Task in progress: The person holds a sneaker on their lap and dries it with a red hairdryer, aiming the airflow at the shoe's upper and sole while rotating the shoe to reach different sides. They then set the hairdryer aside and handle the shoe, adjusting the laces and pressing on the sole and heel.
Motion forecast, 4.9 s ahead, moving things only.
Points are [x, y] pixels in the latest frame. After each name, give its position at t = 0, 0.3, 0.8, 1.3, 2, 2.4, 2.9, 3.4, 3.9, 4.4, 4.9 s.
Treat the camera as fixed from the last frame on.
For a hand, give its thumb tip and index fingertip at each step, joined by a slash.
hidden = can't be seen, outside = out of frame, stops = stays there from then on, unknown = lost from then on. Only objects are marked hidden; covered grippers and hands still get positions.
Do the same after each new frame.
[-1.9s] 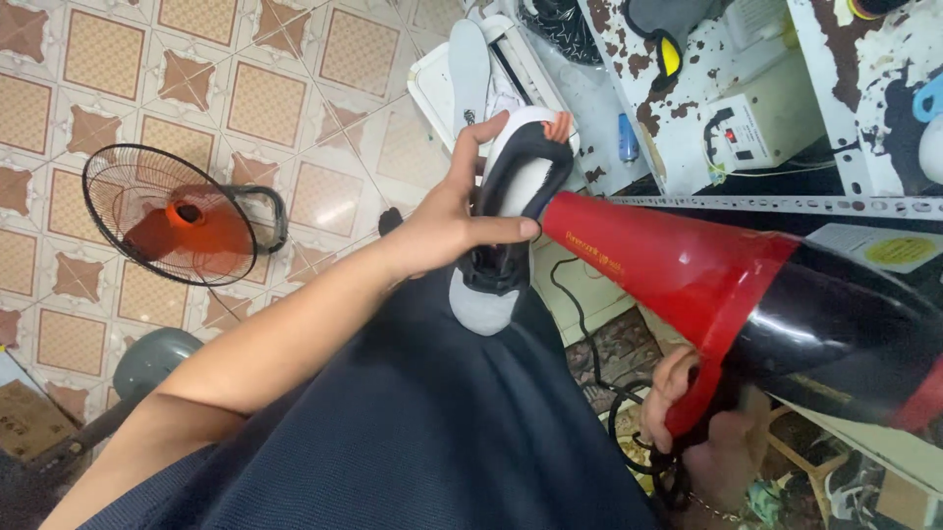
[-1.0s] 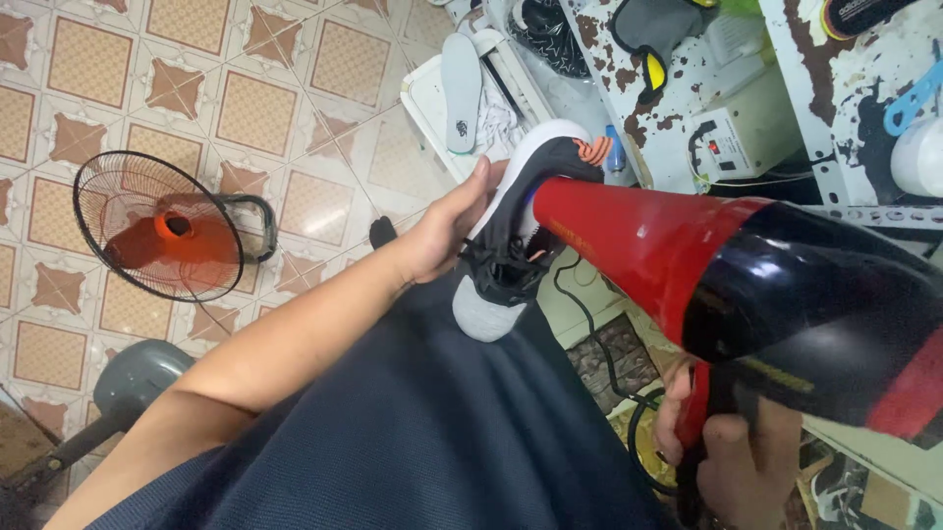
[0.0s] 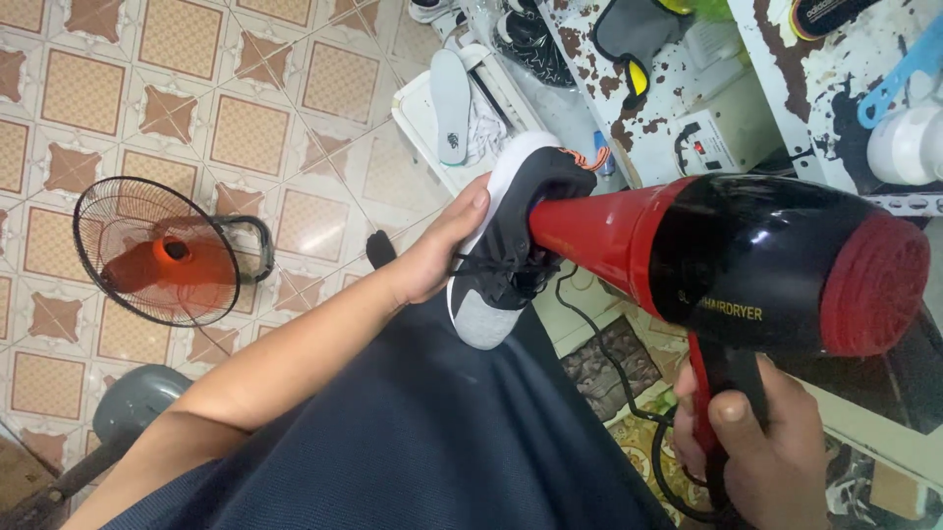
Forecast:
black and grey sneaker: [513, 240] [511, 240] [511, 241] [510, 241] [510, 238] [506, 237] [398, 119] [394, 119] [403, 130] [414, 136] [408, 138]
red and black hairdryer: [715, 265] [729, 268] [746, 270] [740, 269] [726, 270] [732, 271] [712, 319] [697, 319] [713, 326] [713, 343] [705, 346]
left hand: [482, 192]/[515, 171] [484, 196]/[511, 168] [499, 224]/[513, 169] [488, 204]/[512, 166] [509, 254]/[507, 165] [515, 275]/[498, 164] [405, 122]/[360, 75] [369, 98]/[378, 83] [363, 111]/[404, 108] [371, 126]/[413, 118] [360, 135]/[401, 116]
right hand: [730, 384]/[694, 388] [740, 386]/[701, 391] [757, 400]/[704, 388] [753, 393]/[698, 391] [741, 394]/[696, 388] [745, 394]/[687, 385] [698, 420]/[647, 379] [682, 423]/[629, 389] [683, 382]/[640, 392] [699, 391]/[640, 406] [697, 405]/[635, 409]

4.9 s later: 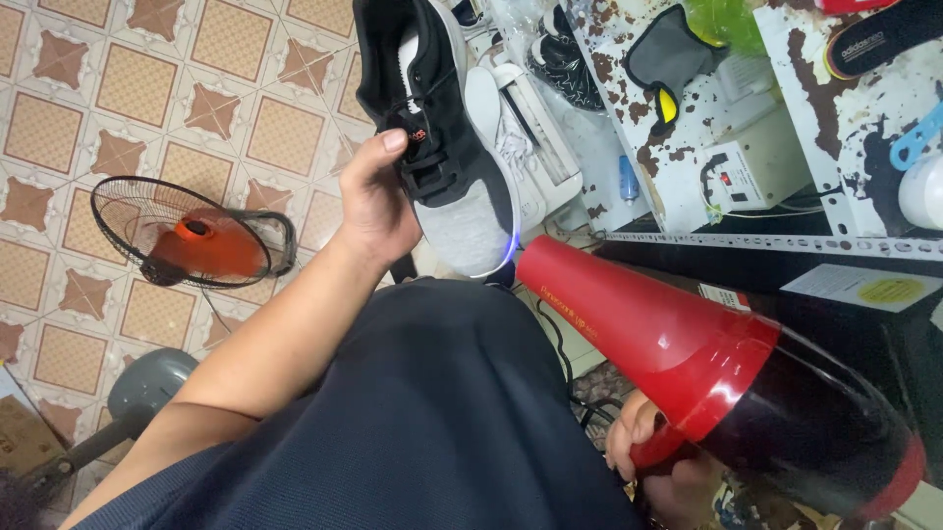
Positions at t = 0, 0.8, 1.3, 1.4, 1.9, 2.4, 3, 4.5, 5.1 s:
black and grey sneaker: [442, 144] [481, 201] [492, 214] [498, 206] [503, 218] [499, 222] [498, 224] [491, 202] [486, 236]
red and black hairdryer: [722, 375] [723, 358] [757, 349] [773, 357] [723, 327] [697, 301] [694, 301] [699, 298] [875, 101]
left hand: [396, 138]/[437, 122] [433, 219]/[482, 174] [466, 240]/[492, 141] [490, 249]/[480, 126] [505, 268]/[480, 149] [504, 272]/[478, 152] [506, 277]/[479, 154] [495, 266]/[464, 136] [467, 239]/[471, 150]
right hand: [710, 434]/[644, 433] [698, 424]/[645, 419] [712, 458]/[658, 418] [721, 460]/[665, 421] [709, 431]/[648, 394] [689, 410]/[635, 380] [687, 407]/[632, 382] [698, 411]/[630, 376] [755, 190]/[784, 168]

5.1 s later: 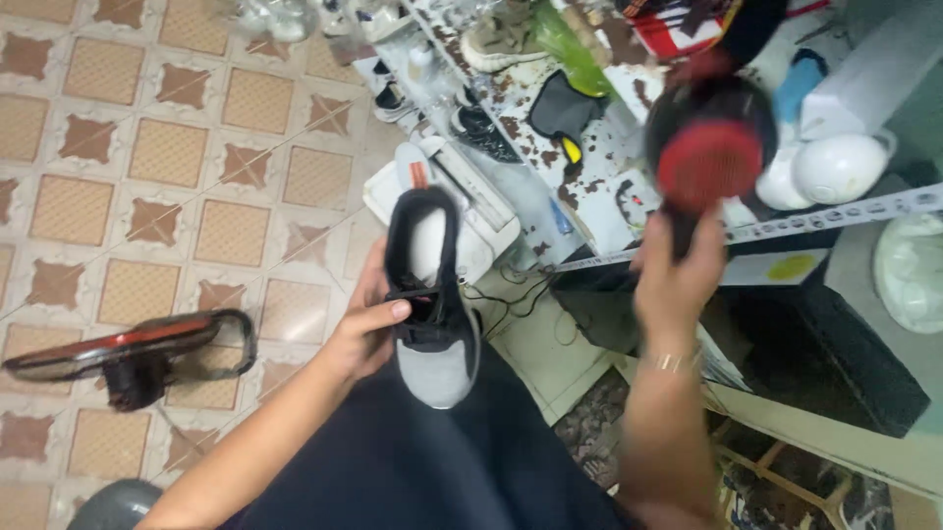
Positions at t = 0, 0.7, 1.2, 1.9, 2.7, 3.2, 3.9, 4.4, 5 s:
black and grey sneaker: [432, 299] [430, 331] [490, 342] [505, 357] [497, 349] [482, 304] [451, 287] [516, 230] [502, 221]
red and black hairdryer: [710, 140] [723, 32] [709, 132] stops
left hand: [411, 307]/[407, 224] [340, 330]/[418, 301] [415, 327]/[459, 297] [487, 335]/[458, 360] [489, 371]/[467, 368] [481, 368]/[492, 343] [488, 371]/[490, 352] [512, 402]/[494, 332] [482, 303]/[490, 264]
right hand: [656, 217]/[677, 193] [714, 85]/[771, 52] [551, 268]/[509, 205] [565, 332]/[540, 235] [526, 317]/[537, 233] [555, 335]/[544, 252] [530, 339]/[532, 269] [544, 324]/[529, 262] [572, 237]/[531, 214]

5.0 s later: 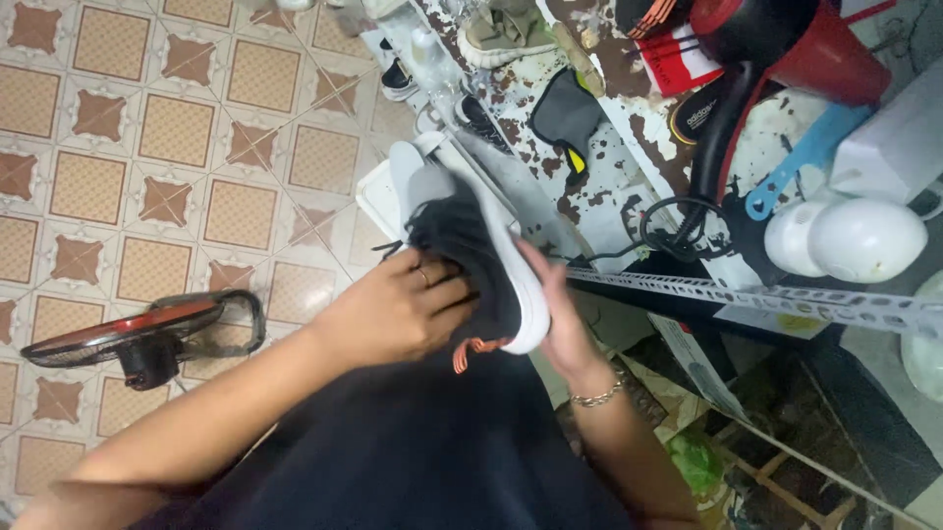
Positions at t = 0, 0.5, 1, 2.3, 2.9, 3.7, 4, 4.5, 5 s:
black and grey sneaker: [474, 250] [485, 255] [481, 272] [526, 311] [435, 335] [352, 355] [315, 353] [362, 359] [405, 344]
left hand: [449, 338]/[458, 301] [483, 242]/[480, 240] [474, 265]/[443, 275] [290, 364]/[363, 317] [380, 390]/[350, 338] [381, 418]/[310, 327] [335, 367]/[285, 318] [332, 384]/[351, 370] [381, 361]/[390, 349]
right hand: [547, 270]/[510, 237] [516, 259]/[501, 225] [512, 265]/[500, 232] [562, 288]/[520, 275] [464, 314]/[435, 287] [400, 370]/[391, 307] [381, 394]/[371, 317] [422, 392]/[409, 316] [466, 371]/[441, 302]

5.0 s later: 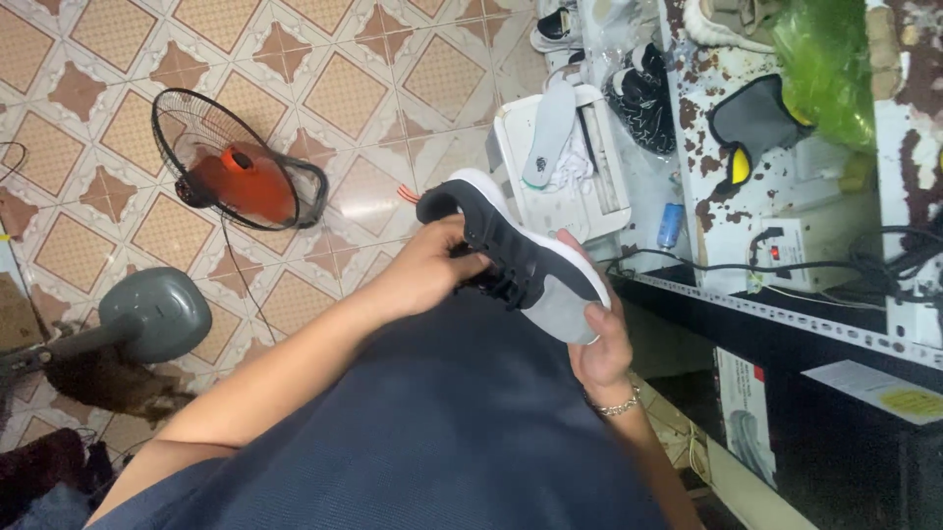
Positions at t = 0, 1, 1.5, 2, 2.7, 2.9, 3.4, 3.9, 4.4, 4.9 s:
black and grey sneaker: [519, 258] [601, 290] [555, 277] [571, 288] [564, 283] [566, 287] [572, 310] [568, 308] [541, 293] [528, 326]
left hand: [487, 264]/[497, 258] [552, 356]/[552, 349] [525, 180]/[594, 193] [538, 196]/[602, 215] [534, 233]/[567, 178] [579, 296]/[566, 174] [588, 285]/[577, 197] [586, 298]/[574, 180] [546, 239]/[547, 200] [531, 222]/[546, 182]
right hand: [587, 304]/[564, 237] [663, 253]/[649, 213] [632, 273]/[626, 254] [525, 393]/[551, 349] [536, 381]/[533, 347] [539, 373]/[532, 352] [514, 377]/[514, 341] [506, 374]/[510, 339] [510, 401]/[543, 361] [581, 378]/[504, 298]

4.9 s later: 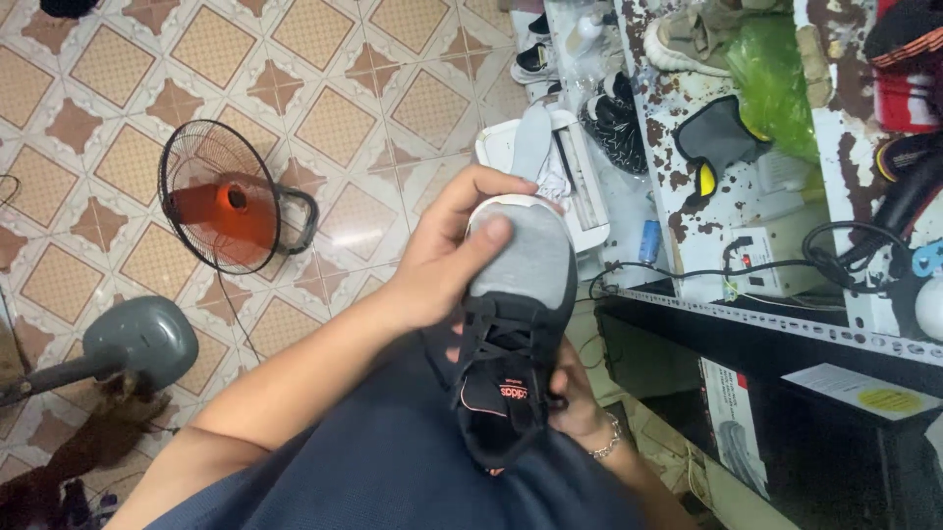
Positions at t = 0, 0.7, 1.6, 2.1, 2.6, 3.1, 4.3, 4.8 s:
black and grey sneaker: [511, 327] [512, 322] [501, 332] [501, 341] [476, 315] [467, 288] [491, 312] [500, 316]
left hand: [510, 224]/[525, 189] [512, 212]/[504, 205] [460, 243]/[447, 232] [468, 266]/[447, 260] [443, 226]/[420, 225] [438, 200]/[419, 203] [493, 218]/[466, 213] [513, 216]/[487, 213]
right hand: [563, 376]/[491, 305] [557, 360]/[529, 294] [499, 434]/[550, 301] [506, 432]/[538, 308] [491, 393]/[526, 291] [476, 339]/[493, 283] [497, 373]/[496, 326] [501, 378]/[489, 343]

